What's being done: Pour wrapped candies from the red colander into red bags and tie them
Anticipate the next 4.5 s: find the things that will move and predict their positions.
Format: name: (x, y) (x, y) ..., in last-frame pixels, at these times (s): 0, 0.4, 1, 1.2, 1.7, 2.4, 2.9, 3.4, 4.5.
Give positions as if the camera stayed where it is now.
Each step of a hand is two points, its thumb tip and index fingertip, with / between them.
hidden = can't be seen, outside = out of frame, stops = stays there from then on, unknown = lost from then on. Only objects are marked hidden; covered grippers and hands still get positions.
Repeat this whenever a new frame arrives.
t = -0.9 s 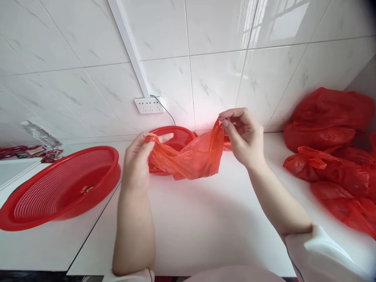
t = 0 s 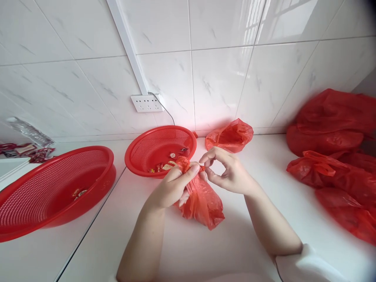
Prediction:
red plastic bag: (201, 200) (190, 191) (202, 186) (202, 190) (204, 182) (219, 189) (238, 182) outside hidden
left hand: (199, 165)/(203, 180) (200, 164)/(205, 166) (191, 165)/(197, 167) (191, 162)/(192, 162) (192, 163)/(190, 166) (189, 172)/(183, 175) (180, 161)/(178, 162) (180, 161)/(176, 163) (183, 166)/(182, 166)
right hand: (210, 170)/(202, 165) (220, 178)/(217, 175) (202, 162)/(192, 156) (205, 161)/(200, 160) (218, 147)/(221, 163) (237, 160)/(237, 156) (255, 176)/(250, 178) outside (225, 140)/(227, 139)

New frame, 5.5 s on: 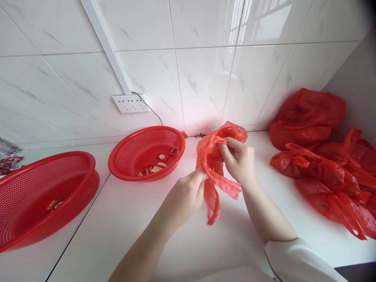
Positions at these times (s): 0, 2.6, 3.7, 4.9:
red plastic bag: (213, 168) (193, 202) (184, 194) (184, 194)
red plastic colander: (147, 154) (147, 154) (152, 151) (188, 137)
wrapped candies: (157, 164) (157, 164) (155, 167) (184, 159)
left hand: (204, 183)/(209, 188) (183, 198)/(181, 203) (153, 180)/(154, 174) (182, 185)/(183, 178)
right hand: (220, 143)/(217, 153) (208, 192)/(205, 191) (194, 192)/(189, 192) (184, 166)/(188, 157)

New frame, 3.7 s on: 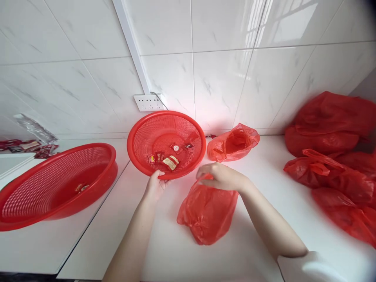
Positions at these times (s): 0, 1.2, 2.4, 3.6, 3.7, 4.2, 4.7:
red plastic colander: (166, 145) (200, 134) (162, 126) (185, 124) (190, 125) (178, 123) (175, 121)
wrapped candies: (169, 159) (195, 155) (195, 184) stops
left hand: (165, 172)/(166, 166) (192, 179)/(193, 173) (172, 171)/(170, 165) (182, 174)/(182, 167) (182, 175)/(183, 170) (176, 172)/(175, 166) (174, 173)/(173, 164)
right hand: (204, 186)/(199, 186) (194, 162)/(198, 154) (194, 162)/(194, 162) (186, 168)/(186, 155) (185, 171)/(183, 160) (189, 167)/(184, 167) (192, 161)/(187, 160)

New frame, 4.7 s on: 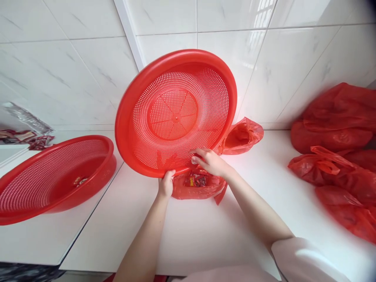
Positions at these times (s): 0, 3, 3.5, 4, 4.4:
red plastic bag: (199, 185) (199, 185) (199, 185) (197, 182) (210, 166)
red plastic colander: (176, 114) (39, 182) (52, 174) stops
red plastic colander: (54, 177) hidden (161, 140) stops
right hand: (194, 158)/(188, 156) (85, 195)/(87, 170) (171, 202)/(165, 201) (227, 185)/(225, 187) (279, 123)/(265, 122)

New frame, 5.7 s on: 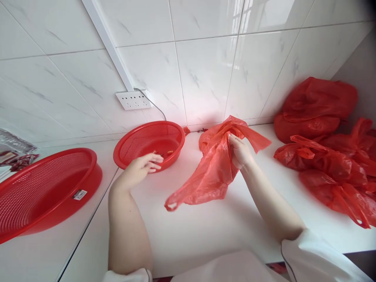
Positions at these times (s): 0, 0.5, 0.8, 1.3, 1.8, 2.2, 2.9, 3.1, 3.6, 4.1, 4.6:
red plastic bag: (211, 172) (215, 153) (207, 166) (197, 173) (210, 196) (197, 187) (190, 175) (196, 181) (196, 176) (191, 175) (198, 187)
left hand: (159, 164)/(163, 159) (201, 168)/(204, 165) (196, 160)/(197, 148) (182, 149)/(184, 164) (221, 192)/(220, 199) (192, 156)/(207, 161) (187, 161)/(190, 160) (198, 169)/(204, 176) (181, 157)/(190, 152) (176, 151)/(184, 151) (187, 158)/(198, 150)
right hand: (227, 133)/(226, 139) (240, 128)/(236, 130) (226, 138)/(229, 145) (206, 147)/(204, 147) (197, 184)/(186, 175) (212, 159)/(207, 152) (211, 180)/(207, 178) (203, 180)/(192, 169) (198, 178)/(190, 151) (195, 166)/(202, 172) (196, 166)/(199, 167)

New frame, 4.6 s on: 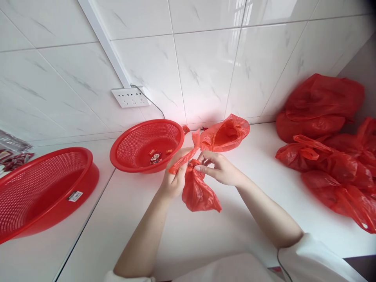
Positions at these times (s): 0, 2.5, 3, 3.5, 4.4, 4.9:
red plastic bag: (198, 190) (356, 135) outside hidden hidden hidden
red plastic bag: (225, 134) (225, 134) (225, 134) (220, 137) (208, 144) (204, 155)
left hand: (186, 160)/(198, 151) (189, 175)/(193, 177) (188, 178)/(191, 178) (189, 183)/(194, 182) (207, 170)/(199, 150) (196, 170)/(193, 168)
right hand: (196, 168)/(199, 169) outside/(371, 118) (357, 145)/(365, 138) unknown

